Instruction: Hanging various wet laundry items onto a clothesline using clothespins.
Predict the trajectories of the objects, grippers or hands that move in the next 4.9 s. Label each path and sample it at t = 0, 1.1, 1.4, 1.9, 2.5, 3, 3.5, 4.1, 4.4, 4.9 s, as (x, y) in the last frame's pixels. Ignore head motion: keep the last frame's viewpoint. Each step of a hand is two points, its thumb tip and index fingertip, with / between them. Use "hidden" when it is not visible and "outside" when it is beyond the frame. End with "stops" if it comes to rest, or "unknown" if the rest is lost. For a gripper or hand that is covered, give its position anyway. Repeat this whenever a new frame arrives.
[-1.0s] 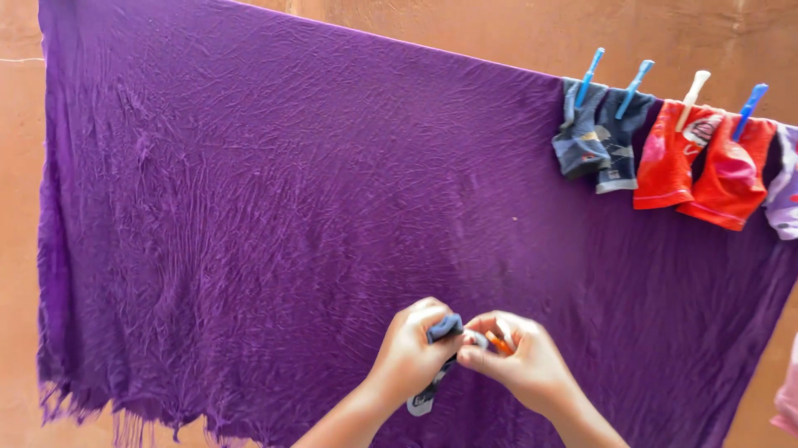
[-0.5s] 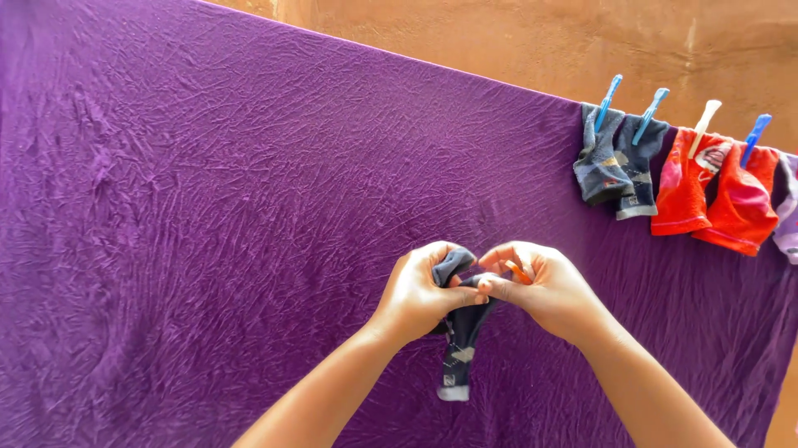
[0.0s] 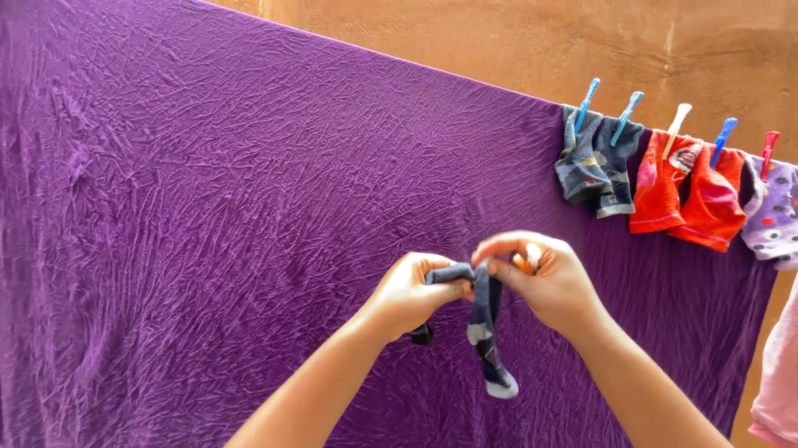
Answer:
navy patterned sock with pale cuff: (484, 331) (534, 174) (522, 149) (530, 147) (536, 137) (511, 170) (579, 99) stops
navy patterned sock with dark cuff: (436, 281) (479, 139) (492, 122) (482, 135) (477, 137) (468, 159) (479, 120) (456, 155) (510, 166) (471, 139)
orange clothespin: (524, 264) (534, 145) (514, 116) (518, 87) (506, 118) (483, 168) (501, 139) (529, 94) (548, 65) (548, 65)
white clothespin: (532, 254) (521, 133) (518, 108) (529, 86) (515, 109) (516, 108) (517, 106) (527, 102) (533, 94) (552, 69)
left hand: (469, 289)/(475, 286) (491, 145)/(487, 132) (489, 124)/(497, 119) (484, 141)/(483, 141) (476, 142)/(482, 139) (461, 161)/(473, 155) (491, 133)/(496, 105) (482, 119)/(476, 126) (500, 135)/(499, 108) (486, 85)/(478, 75)
right hand: (485, 271)/(480, 258) (509, 144)/(512, 141) (503, 117)/(509, 121) (502, 99)/(513, 96) (504, 100)/(513, 90) (483, 148)/(486, 145) (490, 111)/(500, 88) (490, 119)/(499, 101) (498, 97)/(503, 98) (506, 88)/(517, 68)

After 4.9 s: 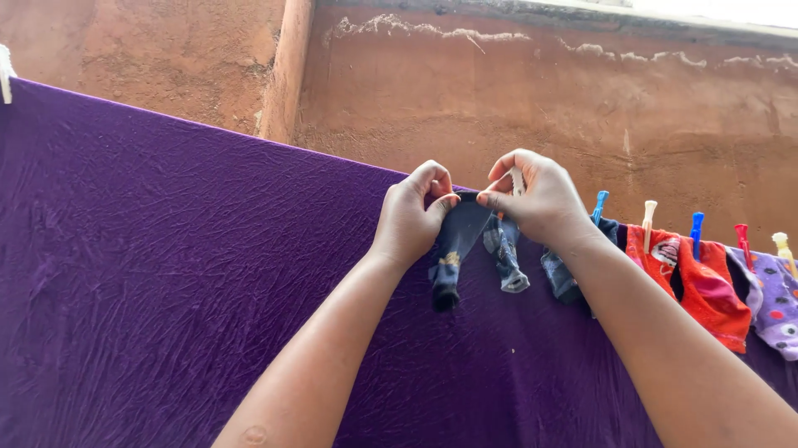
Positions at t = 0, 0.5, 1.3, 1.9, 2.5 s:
navy patterned sock with dark cuff: (451, 249) (463, 258) (470, 256) (488, 255) (446, 261)
white clothespin: (516, 183) (511, 188) (504, 196) (515, 190) (509, 204)
left hand: (458, 199)/(450, 192) (456, 209)/(465, 211) (465, 196)/(464, 188) (468, 216)/(468, 215) (456, 211)/(462, 212)
right hand: (476, 202)/(485, 183) (476, 205)/(489, 185) (470, 209)/(477, 198) (477, 199)/(482, 194) (474, 207)/(468, 215)

